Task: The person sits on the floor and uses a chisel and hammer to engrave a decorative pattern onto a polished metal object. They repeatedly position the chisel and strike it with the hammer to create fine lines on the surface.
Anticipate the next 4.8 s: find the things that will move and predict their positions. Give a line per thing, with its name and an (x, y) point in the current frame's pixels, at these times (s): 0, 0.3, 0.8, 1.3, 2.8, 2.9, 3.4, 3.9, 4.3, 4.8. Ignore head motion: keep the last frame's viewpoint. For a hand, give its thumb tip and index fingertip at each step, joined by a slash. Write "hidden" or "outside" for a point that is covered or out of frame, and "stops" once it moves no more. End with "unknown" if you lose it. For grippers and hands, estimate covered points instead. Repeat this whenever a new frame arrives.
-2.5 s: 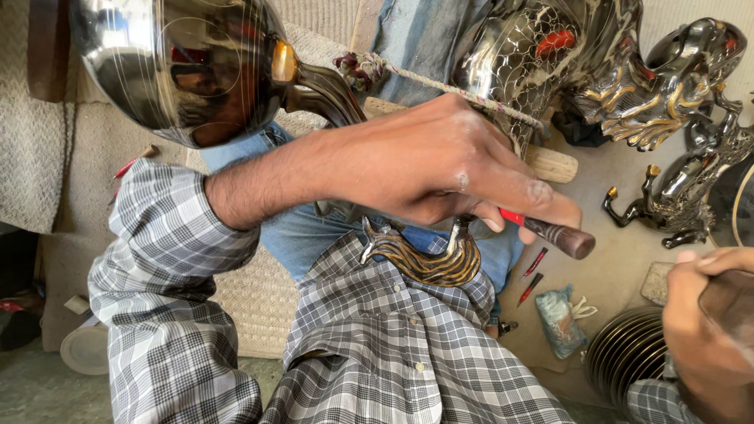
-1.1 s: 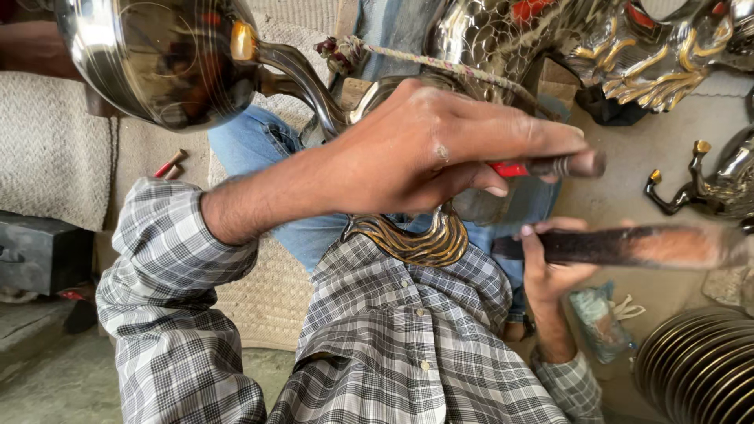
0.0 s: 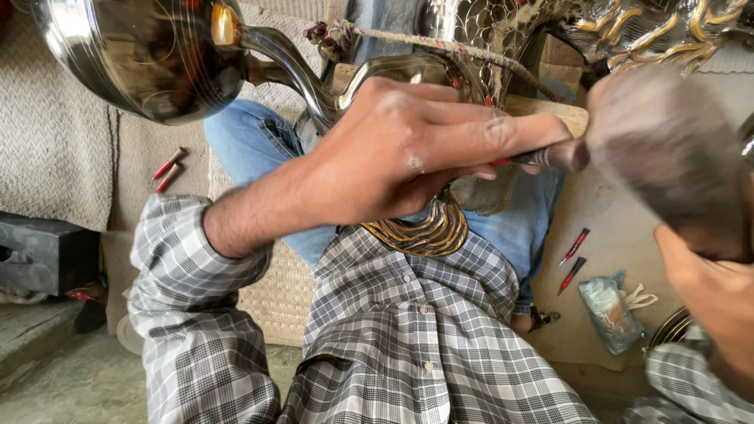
small steel chisel with red grip: (530, 157) (477, 137) hidden hidden (538, 181) (532, 190) (533, 229) (500, 157) (465, 158) (450, 153)
dark wooden mallet stick: (672, 159) (636, 141) (588, 116) (579, 107) (677, 205) (684, 222) (685, 315) (646, 159) (624, 152) (595, 125)
left hand: (460, 154)/(545, 130) (462, 151)/(486, 109) (434, 149)/(435, 115) (441, 135)/(425, 88) (444, 160)/(560, 165) (444, 165)/(566, 171) (464, 196)/(570, 224) (476, 165)/(518, 135) (442, 147)/(471, 135) (460, 154)/(448, 127)
right hand: (681, 231)/(673, 232) (680, 217)/(674, 208) (684, 210)/(680, 203) (678, 200)/(675, 197) (662, 228)/(681, 233) (640, 222)/(667, 229) (592, 239)/(652, 252) (639, 208)/(702, 197) (686, 216)/(681, 165) (687, 194)/(679, 132)

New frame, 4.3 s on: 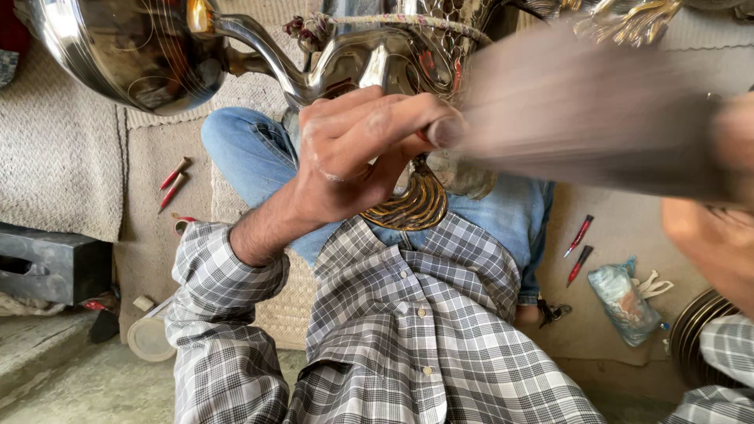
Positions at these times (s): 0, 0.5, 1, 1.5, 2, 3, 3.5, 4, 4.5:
small steel chisel with red grip: (436, 133) (419, 129) (408, 124) (395, 120) (381, 114) (551, 124) (505, 148) (535, 143) (547, 127)
dark wooden mallet stick: (601, 118) (567, 93) (565, 121) (561, 161) (588, 145) (597, 178) (608, 226) (592, 181) (650, 202)
left hand: (416, 126)/(436, 108) (432, 131)/(410, 100) (416, 130)/(407, 113) (412, 117)/(427, 110) (401, 113)/(405, 99) (496, 93)/(573, 101) (467, 142)/(505, 125) (486, 112)/(546, 124) (462, 100)/(564, 102)
right hand: (673, 177)/(654, 122) (667, 153)/(646, 88) (658, 167)/(647, 105) (653, 189)/(635, 133) (633, 187)/(689, 136) (510, 225)/(562, 191) (519, 227)/(615, 225) (508, 219)/(593, 194) (575, 207)/(701, 202)

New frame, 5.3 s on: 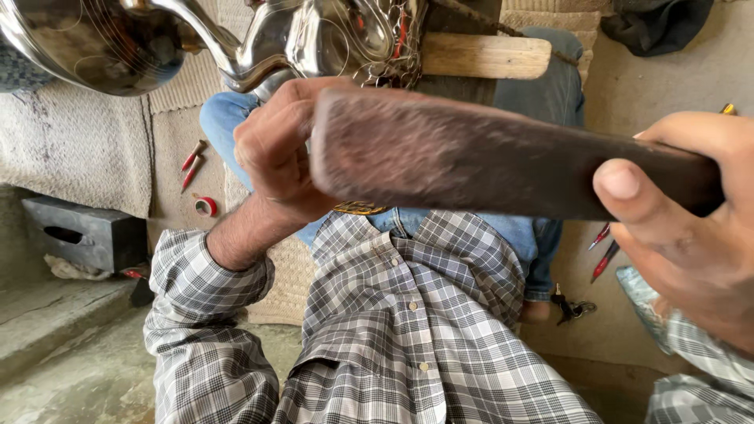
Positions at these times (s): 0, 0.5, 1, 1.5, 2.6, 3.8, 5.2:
small steel chisel with red grip: hidden hidden hidden (465, 102) (474, 132) hidden (495, 118)
dark wooden mallet stick: (512, 159) (518, 184) (531, 137) (617, 126) (635, 199) (494, 143) (575, 147)
left hand: (367, 121)/(347, 112) (395, 134)/(377, 104) (386, 97)/(393, 86) (434, 106)/(460, 81) (401, 100)/(480, 108) (380, 138)/(364, 95) (422, 81)/(505, 103)
right hand: (622, 190)/(600, 167) (616, 222)/(635, 208) (629, 216)/(635, 178) (594, 192)/(667, 137) (539, 207)/(611, 198) (611, 167)/(607, 144) (526, 200)/(599, 156)

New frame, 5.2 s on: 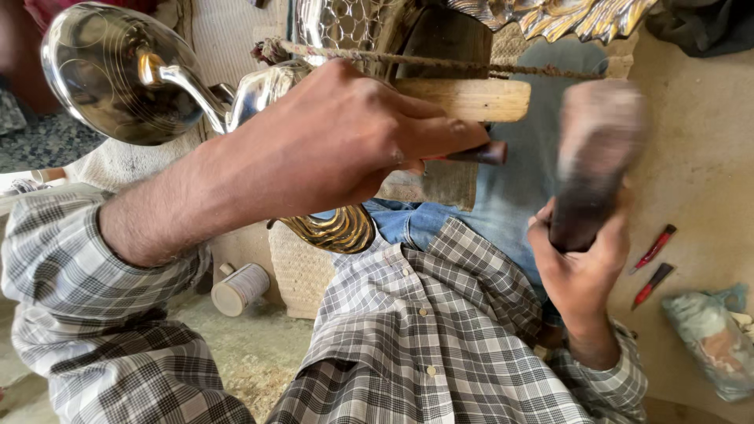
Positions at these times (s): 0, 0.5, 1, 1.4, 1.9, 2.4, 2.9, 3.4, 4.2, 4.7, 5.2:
small steel chisel with red grip: (465, 153) (467, 163) (469, 131) (475, 150) (477, 116) (438, 99) (373, 127) (406, 116) (466, 95) (475, 134) (412, 59)
dark wooden mallet stick: (591, 165) (550, 183) (570, 166) (641, 200) (643, 126) (573, 87) (575, 75) (522, 133) (634, 137) (560, 171) (619, 131)
left hand: (389, 118)/(475, 138) (385, 132)/(475, 146) (435, 130)/(497, 115) (445, 161)/(509, 139) (426, 113)/(498, 101) (399, 121)/(425, 72) (355, 136)/(361, 104) (368, 157)/(338, 144) (438, 130)/(501, 61) (439, 165)/(485, 130) (401, 114)/(415, 15)
right hand: (538, 221)/(617, 177) (526, 224)/(595, 186) (520, 221)/(581, 172) (524, 220)/(633, 189) (544, 191)/(601, 153) (609, 157)/(642, 115) (645, 160)/(636, 102) (657, 186)/(615, 106) (547, 190)/(647, 146) (530, 210)/(607, 176) (574, 186)/(637, 150)

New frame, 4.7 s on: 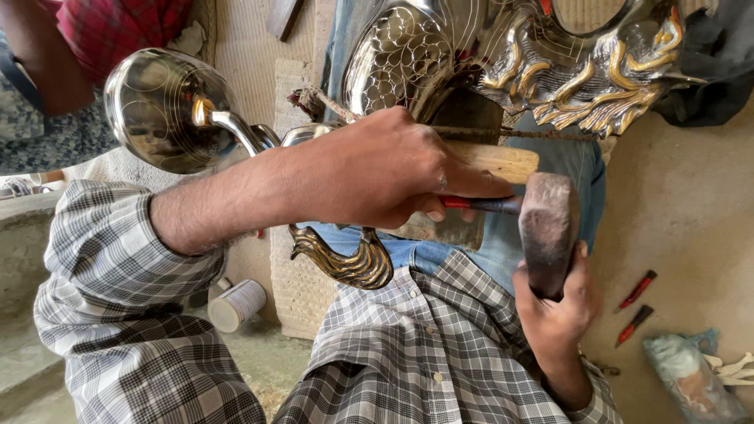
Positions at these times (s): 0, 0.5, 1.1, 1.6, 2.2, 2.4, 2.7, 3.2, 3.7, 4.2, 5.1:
small steel chisel with red grip: (474, 204) (425, 149) (371, 184) (452, 237) (459, 243) (472, 245) (470, 255) (477, 259) (463, 270) (468, 264) (475, 243)
dark wooden mallet stick: (548, 233) (600, 204) (527, 172) (564, 236) (514, 259) (519, 263) (545, 280) (525, 276) (503, 275) (580, 327) (570, 300)
left hand: (440, 227)/(482, 201) (411, 189)/(430, 120) (381, 193)/(374, 162) (401, 209)/(446, 219) (414, 213)/(462, 228) (444, 226)/(487, 234) (449, 229)/(497, 242) (442, 232)/(434, 237) (427, 246)/(421, 244) (431, 241)/(477, 253) (444, 216)/(495, 233)
right hand: (520, 265)/(589, 244) (560, 247)/(615, 223) (596, 236)/(616, 180) (498, 292)/(541, 269) (484, 325)/(541, 298) (477, 321)/(531, 286) (478, 323)/(527, 291) (469, 321)/(513, 281) (472, 327)/(523, 304) (488, 326)/(546, 314) (495, 318)/(556, 296)

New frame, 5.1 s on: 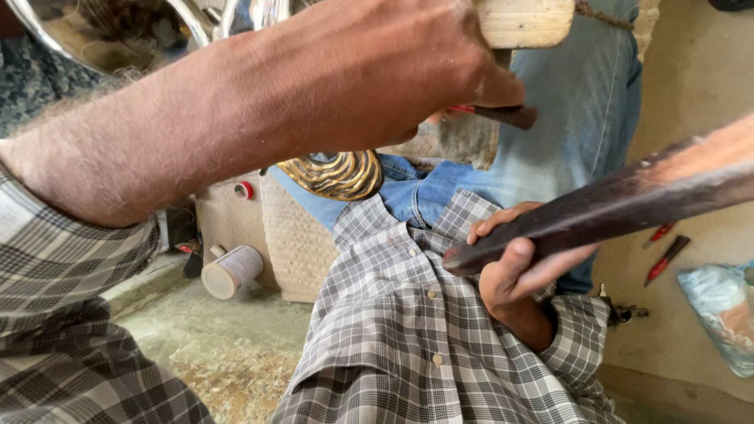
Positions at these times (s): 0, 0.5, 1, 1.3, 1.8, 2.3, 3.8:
small steel chisel with red grip: (485, 112) (390, 83) (403, 120) (361, 85) (394, 109) outside (371, 2)
dark wooden mallet stick: (613, 200) (644, 157) (560, 146) (560, 162) (690, 178) (580, 22) outside
left hand: (441, 76)/(514, 93) (382, 87)/(398, 53) (347, 90)/(389, 75) (334, 68)/(343, 59) (342, 92)/(374, 72) (278, 11)/outside (365, 46)/outside
right hand: (512, 233)/(592, 199) (516, 220)/(619, 194) (577, 202)/(637, 172) (611, 197)/(661, 182) (650, 187)/(622, 161) (649, 87)/outside (621, 51)/outside

